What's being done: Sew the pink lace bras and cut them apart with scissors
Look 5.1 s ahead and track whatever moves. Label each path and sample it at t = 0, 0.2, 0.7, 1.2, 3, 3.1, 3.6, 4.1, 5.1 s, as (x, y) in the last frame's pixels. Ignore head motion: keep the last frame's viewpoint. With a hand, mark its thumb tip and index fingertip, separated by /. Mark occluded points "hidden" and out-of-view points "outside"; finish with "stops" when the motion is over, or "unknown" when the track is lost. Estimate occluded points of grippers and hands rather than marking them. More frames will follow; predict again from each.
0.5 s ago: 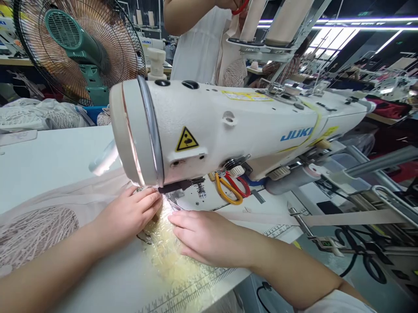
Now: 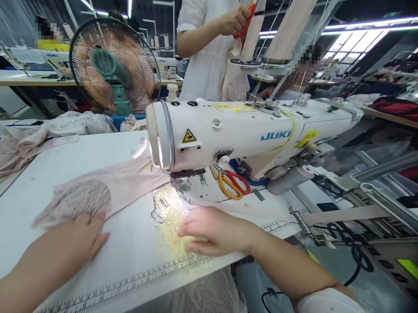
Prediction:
pink lace bra: (95, 197) (100, 174) (102, 166) stops
pink lace bra: hidden hidden (181, 310) (186, 310) (91, 232) (73, 237) (77, 220) (81, 212) (92, 196)
left hand: (101, 222)/(102, 213) (97, 216)/(97, 199) outside outside (71, 267)/(78, 234) (115, 251)/(131, 231) (169, 213)/(170, 199) (172, 200)/(169, 190) (160, 205)/(171, 200)
right hand: (187, 257)/(184, 249) outside (217, 266)/(211, 255) (219, 276)/(215, 264) (167, 208)/(167, 211) (168, 211)/(171, 214) (186, 235)/(180, 226) (182, 232)/(179, 220) (178, 228)/(179, 217)

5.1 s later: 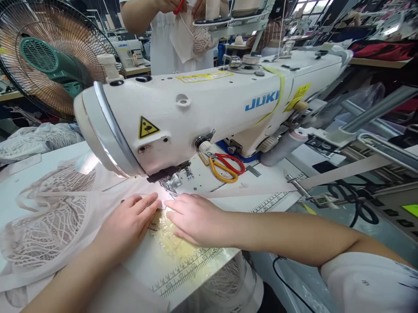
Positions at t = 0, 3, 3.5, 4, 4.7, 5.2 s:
pink lace bra: (56, 233) (84, 261) (75, 266) (74, 261) (70, 263) (60, 253)
left hand: (150, 215)/(162, 205) (138, 177)/(140, 179) (154, 210)/(158, 195) (156, 206)/(159, 192) (157, 227)/(167, 216) (146, 208)/(156, 200)
right hand: (175, 233)/(174, 221) (145, 249)/(138, 221) (169, 254)/(160, 228) (172, 248)/(164, 224) (173, 231)/(166, 215) (173, 233)/(166, 217)

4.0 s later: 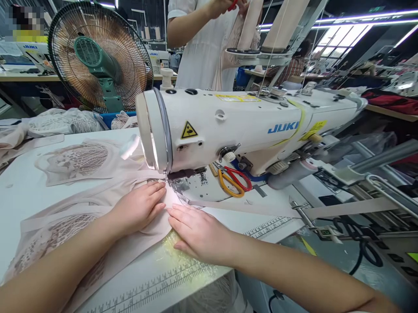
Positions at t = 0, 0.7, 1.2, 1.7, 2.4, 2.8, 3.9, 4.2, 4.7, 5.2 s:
pink lace bra: (75, 239) (76, 237) (70, 225) (81, 224) (88, 180) stops
pink lace bra: hidden hidden hidden hidden outside outside (66, 262) (45, 249) (51, 237) (55, 224)
left hand: (164, 203)/(167, 191) (163, 222)/(173, 214) (155, 202)/(164, 197) (92, 271)/(94, 259) outside outside/(182, 311) unknown
right hand: (173, 246)/(169, 221) (178, 230)/(172, 213) (176, 232)/(171, 215) outside (212, 266)/(213, 266) (220, 267)/(222, 270) (160, 205)/(158, 208) (174, 229)/(168, 223) (191, 251)/(183, 233) (175, 245)/(172, 219)

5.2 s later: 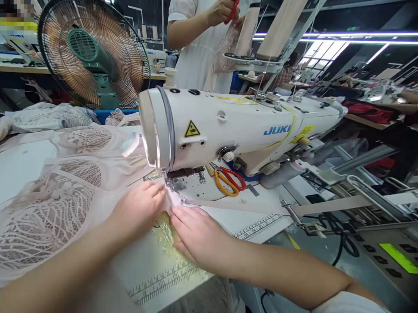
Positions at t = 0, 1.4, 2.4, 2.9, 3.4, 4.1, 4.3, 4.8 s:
pink lace bra: (46, 224) (53, 214) outside (50, 290) (90, 265) (82, 272) (79, 269) (82, 261)
left hand: (161, 203)/(164, 198) (146, 194)/(159, 192) unknown
right hand: (173, 243)/(169, 218) (188, 249)/(182, 232) outside (178, 215)/(172, 216) (146, 248)/(144, 216) (160, 259)/(157, 230) (160, 258)/(157, 230) (166, 244)/(163, 221)

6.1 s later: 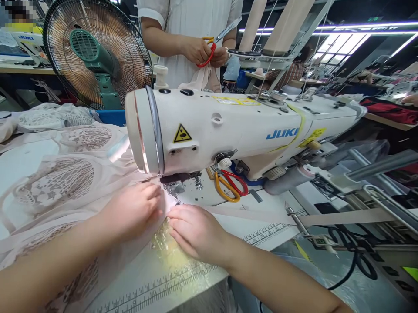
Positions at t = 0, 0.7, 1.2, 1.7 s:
pink lace bra: (69, 252) (60, 246) (62, 235) (58, 218)
left hand: (161, 210)/(162, 205) (151, 213)/(162, 211) (144, 203)/(150, 204) (82, 268)/(82, 240)
right hand: (171, 232)/(169, 229) (168, 234)/(168, 221) (169, 235)/(168, 222) (168, 248)/(164, 242)

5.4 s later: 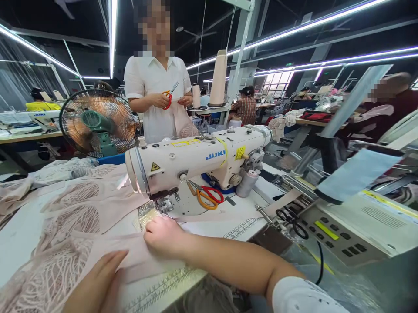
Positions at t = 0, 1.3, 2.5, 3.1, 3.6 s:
pink lace bra: (65, 270) (63, 272) (77, 256) (79, 245) (75, 242)
left hand: (129, 263)/(137, 246) (159, 227)/(155, 221) (150, 246)/(163, 234) (146, 230)/(159, 228) (144, 225)/(156, 222)
right hand: (151, 240)/(152, 240) (170, 243)/(168, 242) (172, 263)/(168, 251) (172, 256)/(171, 254) (172, 255)/(171, 255)

